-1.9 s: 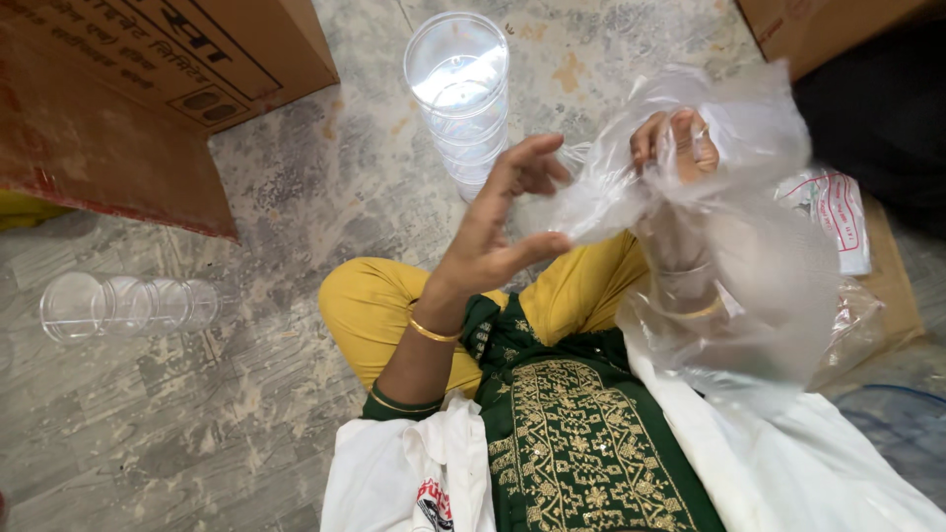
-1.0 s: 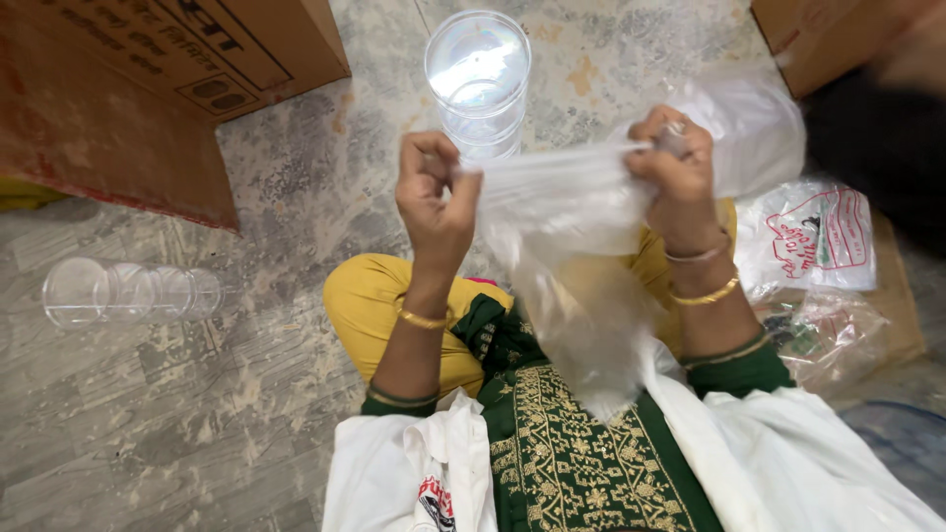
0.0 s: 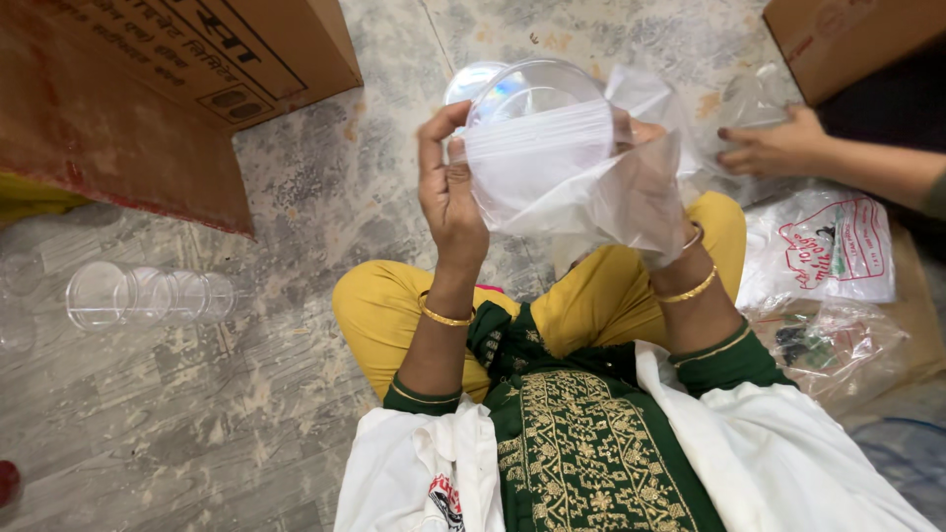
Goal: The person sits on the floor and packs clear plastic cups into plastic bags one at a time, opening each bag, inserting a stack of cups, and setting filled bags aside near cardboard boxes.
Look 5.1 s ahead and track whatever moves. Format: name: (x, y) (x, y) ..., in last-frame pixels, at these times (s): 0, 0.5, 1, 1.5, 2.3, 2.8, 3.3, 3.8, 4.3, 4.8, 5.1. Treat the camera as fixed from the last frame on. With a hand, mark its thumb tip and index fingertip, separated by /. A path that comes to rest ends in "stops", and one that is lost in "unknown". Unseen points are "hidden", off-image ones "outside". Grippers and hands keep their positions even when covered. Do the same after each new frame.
bunch of clear plastic bags: (650, 126) (766, 245) (748, 114) (731, 182) (734, 178) (718, 153) (717, 174) (714, 184) (735, 197) (664, 159) (705, 139)
clear plastic bag: (569, 177) (632, 225) (613, 226) (623, 154) (740, 65) (740, 65) hidden hidden hidden hidden hidden
clear plastic cup: (540, 145) (626, 245) (604, 246) (618, 160) (742, 80) (742, 80) hidden hidden hidden hidden hidden
clear plastic bag: hidden hidden hidden hidden (664, 208) (648, 212) (641, 229) (628, 222) (617, 228) (585, 279) (564, 265)
left hand: (460, 141)/(471, 113) (558, 192)/(587, 178) (558, 171)/(579, 203) (604, 122)/(614, 128) (653, 189)/(641, 185) (622, 199)/(620, 191) (632, 216)/(629, 209) (611, 226)/(609, 225) (592, 233)/(595, 216) (503, 232)/(490, 189) (481, 191)/(466, 177)
right hand: (620, 108)/(579, 131) (663, 118)/(637, 133) (710, 123)/(712, 129) (770, 198)/(821, 154) (696, 177)/(717, 168) (656, 177)/(694, 166) (675, 180)/(657, 195) (675, 165)/(651, 182) (669, 161)/(657, 179) (662, 182)/(662, 197) (600, 161)/(618, 164)

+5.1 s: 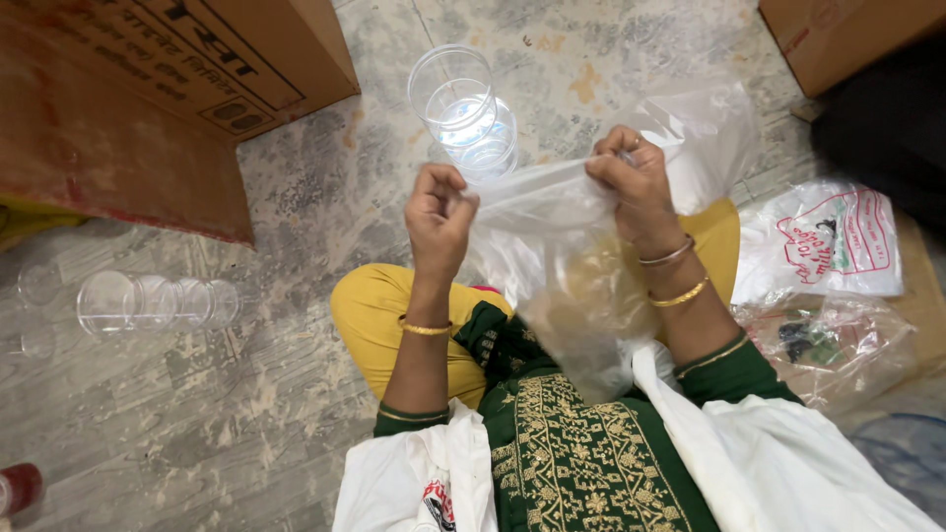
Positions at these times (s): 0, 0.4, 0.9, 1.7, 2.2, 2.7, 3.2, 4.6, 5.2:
bunch of clear plastic bags: (698, 136) (666, 101) (631, 98) (644, 131) (663, 126) (654, 115) (711, 134) (641, 101) (705, 159)
clear plastic bag: (559, 266) (539, 153) (518, 136) (547, 192) (547, 206) (578, 287) (574, 187) hidden (656, 57)
clear plastic cup: (451, 92) (461, 88) (466, 85) (528, 131) (526, 154) (555, 319) hidden hidden (639, 72)
clear plastic bag: hidden hidden hidden hidden hidden hidden hidden (587, 158) (585, 186)
left hand: (475, 195)/(459, 181) (429, 115)/(422, 92) (424, 107)/(424, 99) (462, 160)/(462, 162) (443, 150)/(454, 154) (553, 209)/(571, 223) (538, 175)/(544, 206) (561, 151)/(553, 150) (565, 161)/(557, 159)
right hand: (593, 161)/(611, 164) (532, 88)/(530, 78) (519, 72)/(524, 87) (571, 96)/(550, 110) (593, 102)/(568, 142) (579, 118)/(592, 161) (635, 110)/(651, 97) (624, 140)/(620, 109) (583, 152)/(596, 155)

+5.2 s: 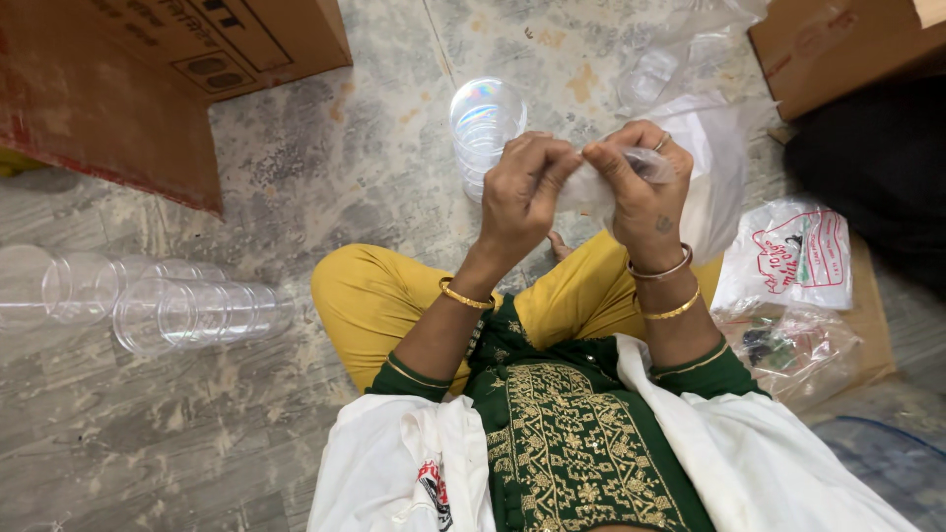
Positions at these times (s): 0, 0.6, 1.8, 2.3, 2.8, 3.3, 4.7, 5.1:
bunch of clear plastic bags: (707, 170) (707, 206) (679, 233) (638, 193) (664, 192) (687, 194) (672, 193) (699, 228)
clear plastic bag: (588, 185) (579, 186) (548, 224) (515, 160) (548, 172) (561, 182) (738, 97) (738, 97)
clear plastic cup: (486, 112) (486, 112) (486, 112) (498, 135) (523, 138) (537, 169) (744, 92) (744, 92)
left hand: (573, 158)/(564, 155) (589, 176)/(570, 162) (467, 187)/(462, 184) (454, 132)/(455, 136) (458, 139)/(465, 143) (485, 160)/(509, 148) (622, 152)/(628, 121) (622, 192)/(610, 177)
right hand: (589, 151)/(601, 155) (607, 144)/(611, 150) (590, 170)/(602, 172) (541, 116)/(533, 116) (574, 110)/(551, 136) (590, 121)/(568, 160) (691, 175)/(706, 175) (647, 171)/(658, 163)

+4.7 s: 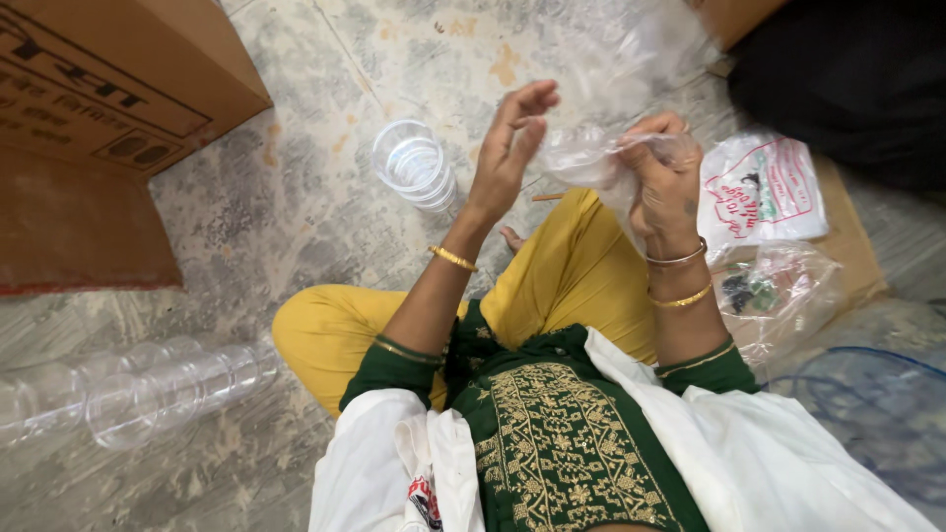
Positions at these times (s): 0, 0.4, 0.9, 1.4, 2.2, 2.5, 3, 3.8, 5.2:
bunch of clear plastic bags: (606, 160) (633, 194) hidden hidden hidden hidden hidden hidden hidden
clear plastic bag: hidden (524, 194) (470, 253) (453, 247) (420, 185) (412, 189) (431, 190) (469, 252) (619, 145)
clear plastic cup: (408, 155) (408, 155) (408, 155) (408, 155) (427, 151) (431, 156) (434, 172) (485, 281) (616, 148)
clear plastic bag: hidden hidden hidden (639, 191) (593, 174) (597, 202) (602, 183) (598, 179) (514, 201)
left hand: (546, 131)/(547, 96) (547, 176)/(533, 163) (488, 222)/(493, 237) (423, 211)/(417, 208) (403, 154)/(401, 148) (407, 160)/(408, 160) (402, 165)/(412, 161) (470, 198)/(497, 235) (521, 100)/(511, 69)
right hand: (620, 137)/(635, 134) (568, 148)/(577, 136) (559, 138)/(548, 159) (532, 168)/(541, 169) (472, 115)/(473, 134) (478, 110)/(459, 137) (472, 111)/(481, 150) (484, 116)/(497, 152) (476, 147)/(471, 137)

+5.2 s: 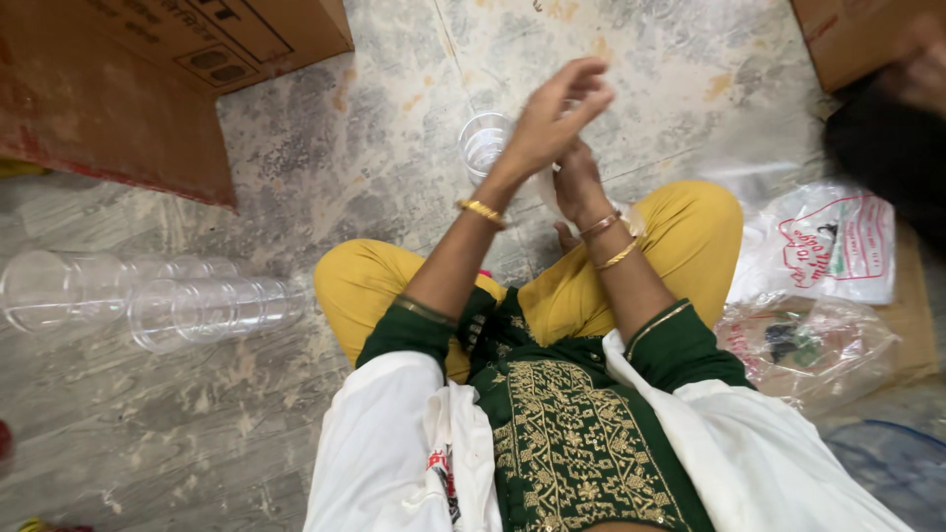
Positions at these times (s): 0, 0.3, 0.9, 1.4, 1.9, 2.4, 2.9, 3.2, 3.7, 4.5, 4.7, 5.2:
clear plastic bag: (569, 199) (542, 171) (552, 178) (552, 181) (542, 174) (543, 177) (540, 178) (547, 182) (540, 183) (537, 182) (536, 180) (519, 175)
left hand: (610, 98)/(606, 64) (532, 167)/(527, 135) (519, 156)/(518, 160) (526, 165)/(529, 160) (511, 150)/(509, 171) (528, 159)/(531, 167) (536, 170)/(536, 152) (527, 163)/(529, 157) (530, 172)/(532, 162) (528, 176)/(526, 163) (504, 149)/(514, 162) (496, 126)/(495, 148)
right hand: (545, 137)/(541, 125) (549, 164)/(544, 144) (554, 155)/(563, 151) (566, 145)/(571, 148) (576, 144)/(587, 164) (573, 145)/(574, 168) (561, 153)/(574, 171) (572, 154)/(575, 144) (556, 162)/(562, 129) (552, 166)/(565, 173) (562, 161)/(569, 171) (557, 149)/(557, 171)

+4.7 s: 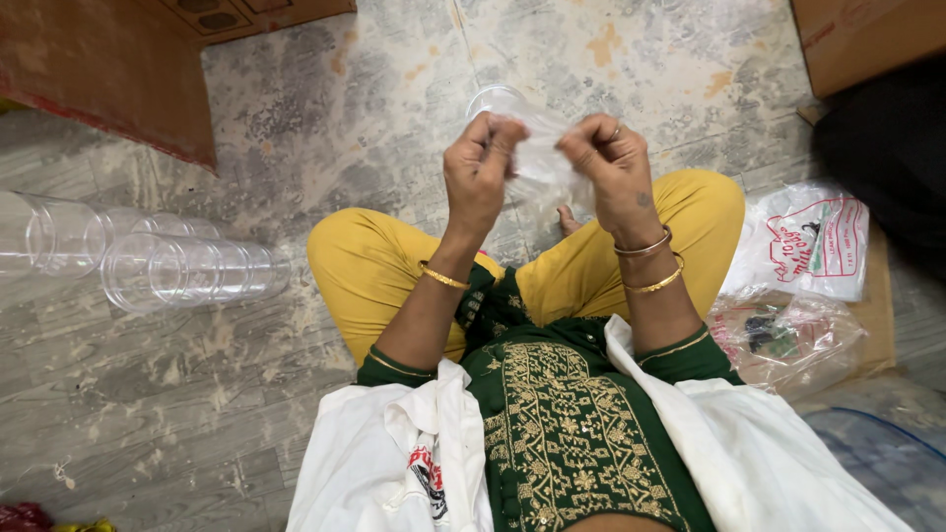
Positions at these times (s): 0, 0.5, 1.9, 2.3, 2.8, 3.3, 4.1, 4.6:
clear plastic bag: (542, 160) (526, 154) (533, 150) (552, 119) (549, 195) (563, 211) (506, 151) (524, 170)
clear plastic cup: (495, 112) (495, 112) (495, 112) (495, 112) (495, 112) (495, 112) (503, 122) (525, 156)
left hand: (514, 125)/(522, 139) (507, 100)/(503, 123) (501, 106)/(492, 133) (549, 147)/(539, 151) (576, 174)/(566, 161) (509, 206)/(508, 203) (460, 121)/(465, 101) (476, 124)/(477, 120)
right hand: (569, 142)/(575, 153) (566, 129)/(564, 152) (585, 119)/(585, 130) (576, 138)/(616, 127) (594, 133)/(588, 142) (652, 126)/(639, 159) (538, 111)/(535, 110) (561, 93)/(532, 106)

